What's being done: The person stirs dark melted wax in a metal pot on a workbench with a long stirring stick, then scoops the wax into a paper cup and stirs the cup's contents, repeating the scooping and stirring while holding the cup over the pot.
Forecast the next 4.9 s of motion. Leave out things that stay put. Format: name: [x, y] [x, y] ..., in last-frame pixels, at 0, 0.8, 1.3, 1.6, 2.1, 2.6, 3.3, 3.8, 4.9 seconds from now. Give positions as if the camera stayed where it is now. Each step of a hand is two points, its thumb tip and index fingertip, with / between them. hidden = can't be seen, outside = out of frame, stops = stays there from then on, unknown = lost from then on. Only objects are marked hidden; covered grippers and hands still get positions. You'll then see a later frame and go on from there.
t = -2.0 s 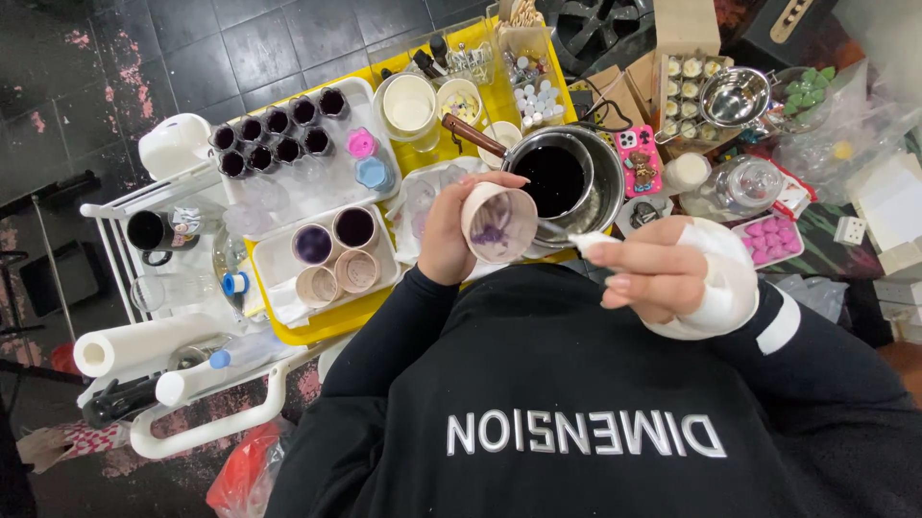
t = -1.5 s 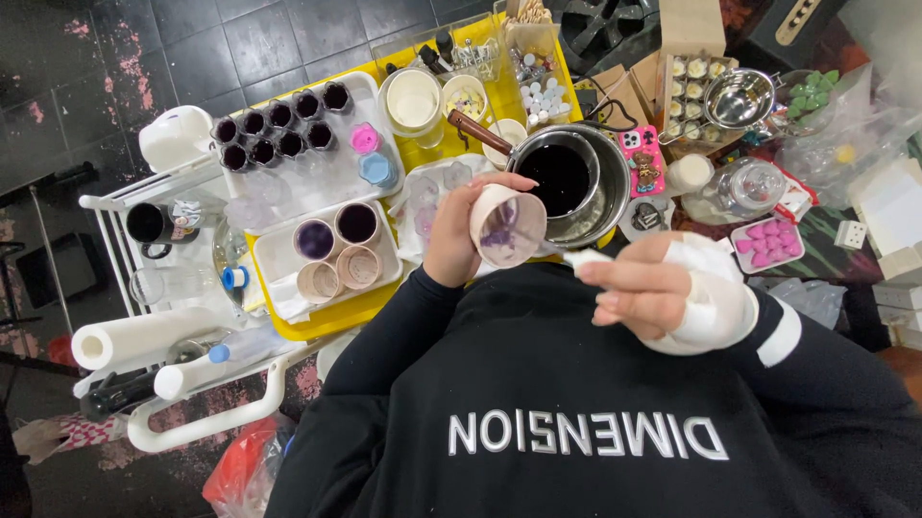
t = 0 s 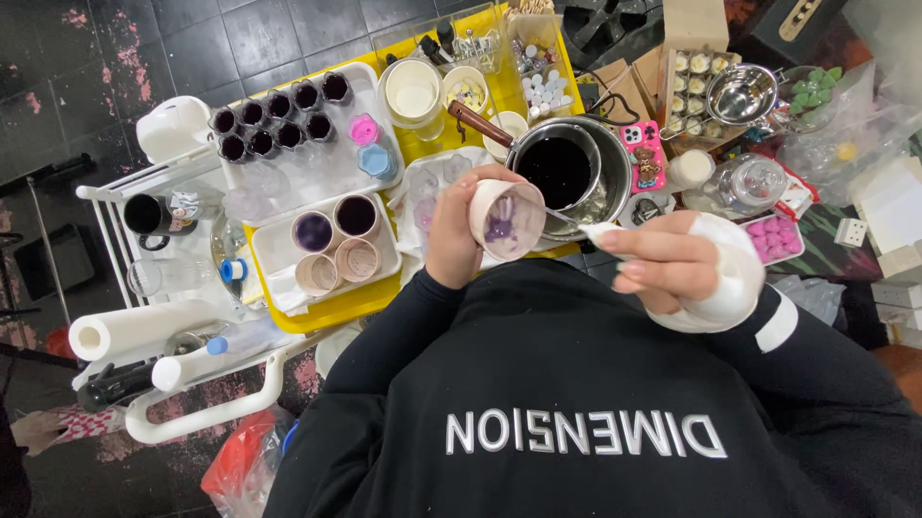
paper cup with purple wax residue: [507, 219] [502, 208] [506, 198] [468, 188] [469, 200] [474, 229] [478, 230] [478, 226] [482, 222]
white-handled metal stirring stick: [589, 229] [582, 192] [575, 194] [646, 162] [615, 177] [605, 183] [639, 172] [640, 181] [645, 176]
left hand: [467, 182]/[512, 181] [460, 177]/[501, 173] [460, 174]/[496, 162] [416, 172]/[455, 155] [421, 181]/[458, 167] [429, 195]/[479, 182] [436, 193]/[486, 181] [436, 189]/[484, 177] [442, 185]/[488, 176]
right hand: [620, 274]/[635, 270] [613, 170]/[625, 168] [621, 155]/[617, 167] [707, 130]/[705, 139] [613, 182]/[623, 170] [599, 203]/[601, 187] [658, 182]/[669, 166] [678, 176]/[692, 162] [686, 168]/[698, 155]

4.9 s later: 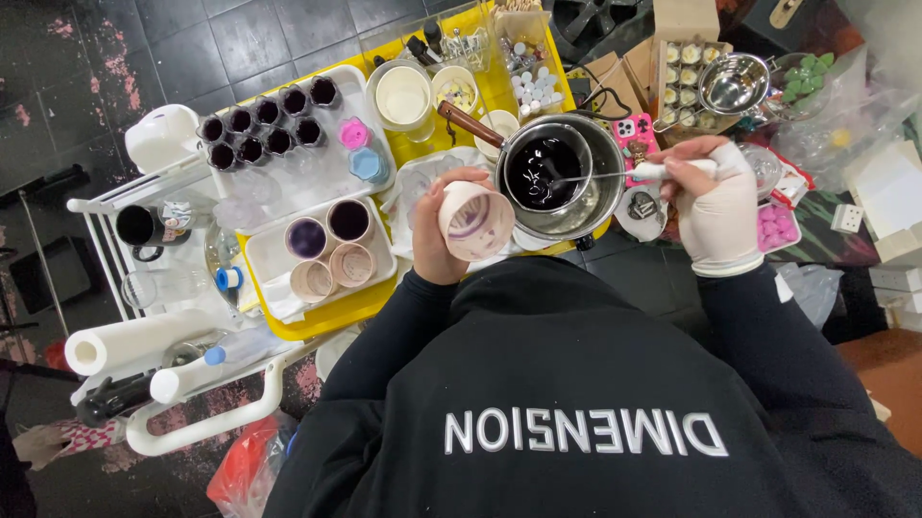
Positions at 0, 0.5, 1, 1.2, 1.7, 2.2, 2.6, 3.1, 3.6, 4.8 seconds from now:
paper cup with purple wax residue: [475, 222] [479, 218] [479, 202] [499, 191] [517, 214] [498, 210] [499, 217] [502, 229] [504, 229] [508, 222]
white-handled metal stirring stick: [637, 171] [645, 169] [692, 152] [683, 159] [563, 242] [534, 266] [540, 270] [549, 272] [556, 240] [555, 245]
left hand: [434, 187]/[480, 176] [437, 186]/[481, 174] [435, 178]/[473, 166] [453, 167]/[492, 154] [463, 164]/[523, 172] [466, 165]/[513, 170] [473, 169]/[519, 180] [477, 180]/[521, 196] [485, 176]/[526, 198] [479, 176]/[518, 186]
right hand: [677, 163]/[689, 149] [678, 140]/[693, 135] [745, 123]/[765, 118] [766, 121]/[788, 120] [570, 292]/[588, 264] [561, 326]/[559, 308] [571, 323]/[568, 306] [597, 320]/[588, 316] [597, 293]/[599, 284] [574, 293]/[582, 284]

